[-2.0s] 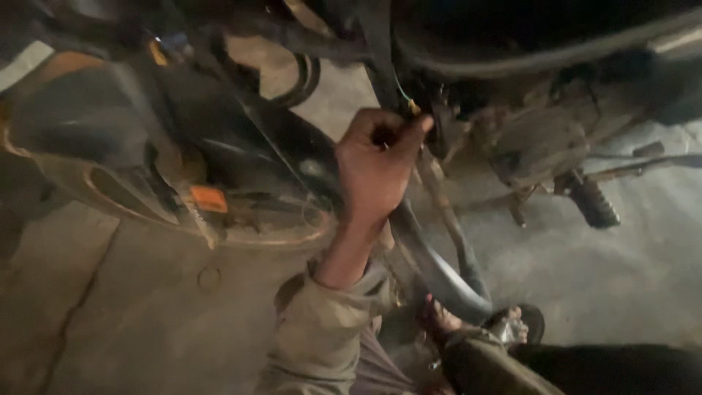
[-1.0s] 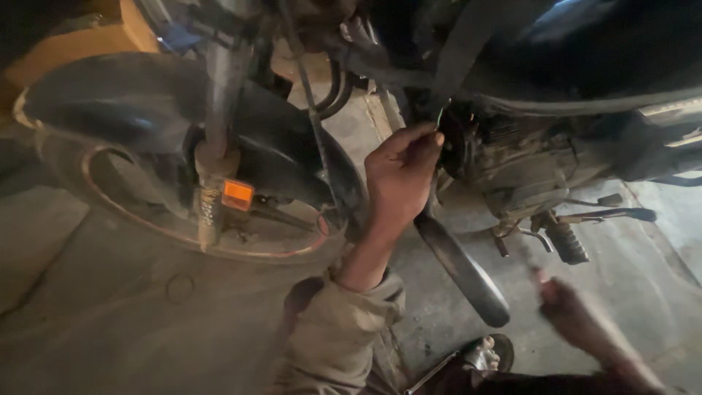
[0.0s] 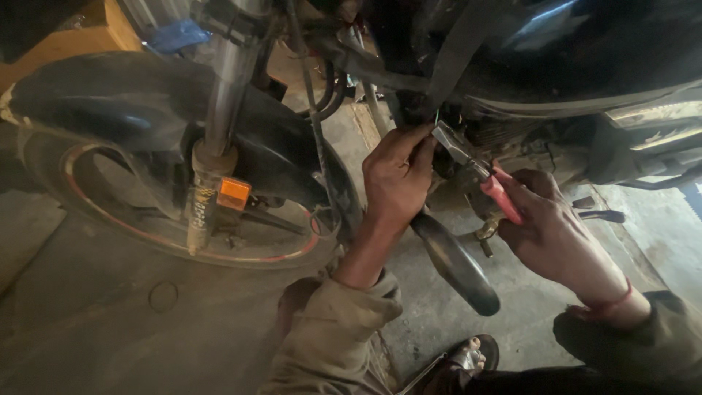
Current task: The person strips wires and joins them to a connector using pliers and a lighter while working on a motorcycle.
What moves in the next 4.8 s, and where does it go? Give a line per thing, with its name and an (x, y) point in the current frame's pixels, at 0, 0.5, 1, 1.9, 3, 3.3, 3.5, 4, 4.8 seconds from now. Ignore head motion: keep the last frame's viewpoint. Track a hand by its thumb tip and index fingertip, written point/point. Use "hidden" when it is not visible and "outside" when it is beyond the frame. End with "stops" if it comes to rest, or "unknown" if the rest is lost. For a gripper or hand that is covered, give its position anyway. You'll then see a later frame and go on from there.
red-handled pliers: (488, 180) (487, 178) (493, 177) (487, 190) (491, 176) (491, 178) (492, 176) (496, 174) (504, 182)
thin wire with brass connector: (434, 123) (433, 123) (433, 125) (434, 135) (438, 136) (433, 139) (434, 140) (436, 139) (441, 141)
left hand: (430, 139)/(429, 121) (431, 140)/(426, 131) (433, 143)/(421, 121) (423, 141)/(430, 144) (426, 133)/(435, 142) (424, 132)/(428, 143) (423, 131)/(430, 142) (425, 132)/(434, 139) (433, 134)/(437, 146)
right hand: (503, 225)/(493, 167) (504, 219)/(493, 183) (509, 214)/(495, 188) (489, 235)/(473, 194) (483, 222)/(470, 200) (495, 218)/(474, 195) (492, 217)/(472, 191) (494, 210)/(481, 185) (491, 237)/(502, 185)

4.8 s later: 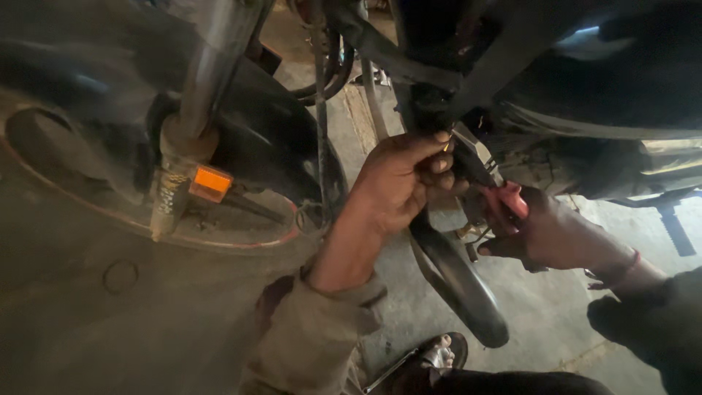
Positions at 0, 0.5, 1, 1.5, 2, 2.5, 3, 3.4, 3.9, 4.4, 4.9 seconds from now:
red-handled pliers: (501, 190) (506, 191) (512, 195) (499, 196) (500, 196) (513, 194) (513, 195) (511, 194) (506, 193) (519, 196) (493, 213)
thin wire with brass connector: (448, 144) (453, 142) (462, 138) (445, 142) (446, 143) (445, 141) (448, 140) (449, 139) (452, 135) (465, 140) (456, 135)
left hand: (440, 135)/(443, 149) (447, 141)/(453, 149) (463, 149)/(476, 153) (433, 151)/(448, 152) (435, 153)/(444, 152) (436, 152)/(444, 153) (443, 164)/(443, 145) (445, 157)/(446, 145) (448, 147)/(453, 145) (460, 156)/(465, 151) (453, 151)/(456, 145)
right hand: (482, 246)/(498, 193) (490, 243)/(500, 215) (498, 236)/(506, 221) (504, 244)/(495, 217) (503, 243)/(483, 202) (507, 240)/(496, 206) (511, 243)/(505, 211) (508, 241)/(498, 208) (486, 249)/(501, 207) (504, 239)/(500, 212) (489, 258)/(473, 223)

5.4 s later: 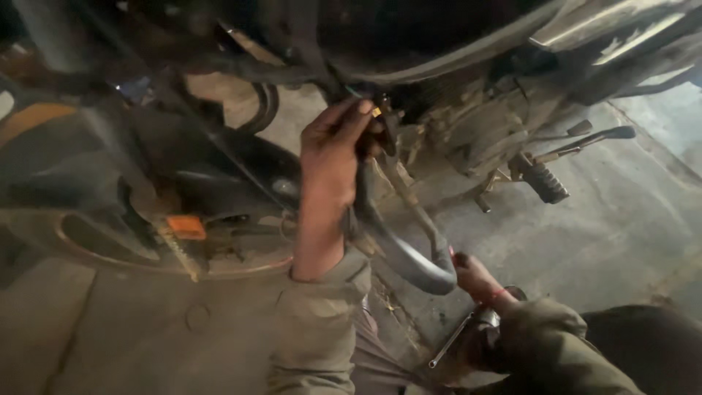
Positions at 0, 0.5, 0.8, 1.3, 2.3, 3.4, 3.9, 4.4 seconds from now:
red-handled pliers: (453, 255) (440, 294) (436, 303) stops
thin wire with brass connector: (376, 111) (373, 100) (368, 100) (363, 102) hidden hidden hidden hidden
left hand: (368, 106)/(373, 103) (362, 97)/(367, 106) (356, 98)/(361, 115) (350, 102)/(354, 114) (336, 102)/(337, 123) (335, 106)/(332, 126) (338, 111)/(332, 116) (351, 109)/(344, 107)
right hand: (438, 260)/(434, 250) (431, 308)/(429, 298) (428, 310)/(426, 300) (438, 177)/(437, 159) (361, 148)/(349, 118) (346, 171)/(348, 115) (339, 169)/(355, 98) (345, 167)/(378, 83)

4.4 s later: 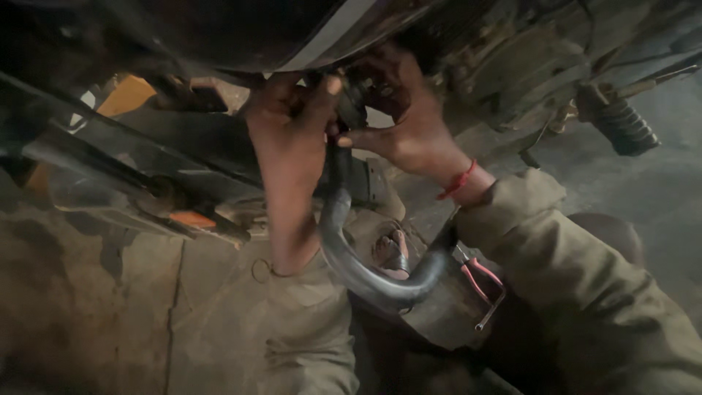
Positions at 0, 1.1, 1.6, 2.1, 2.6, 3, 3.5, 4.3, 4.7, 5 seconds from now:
red-handled pliers: (475, 272) (475, 272) (475, 272) (475, 272) (475, 272) (475, 272) (475, 272) (493, 267) (555, 242) (653, 159)
left hand: (331, 81)/(326, 79) (309, 68)/(313, 99) (327, 70)/(329, 76) (329, 67)/(336, 72) (332, 69)/(338, 81) (313, 69)/(324, 88) (320, 77)/(314, 92) (369, 92)/(335, 70) (341, 68)/(355, 90) (337, 71)/(356, 91)
right hand: (339, 145)/(366, 40) (346, 146)/(352, 70) (347, 141)/(344, 66) (340, 138)/(335, 57) (345, 138)/(344, 60) (350, 144)/(359, 54) (514, 229)/(513, 219) (479, 302)/(476, 285) (571, 262)/(564, 233) (620, 215)/(618, 161)

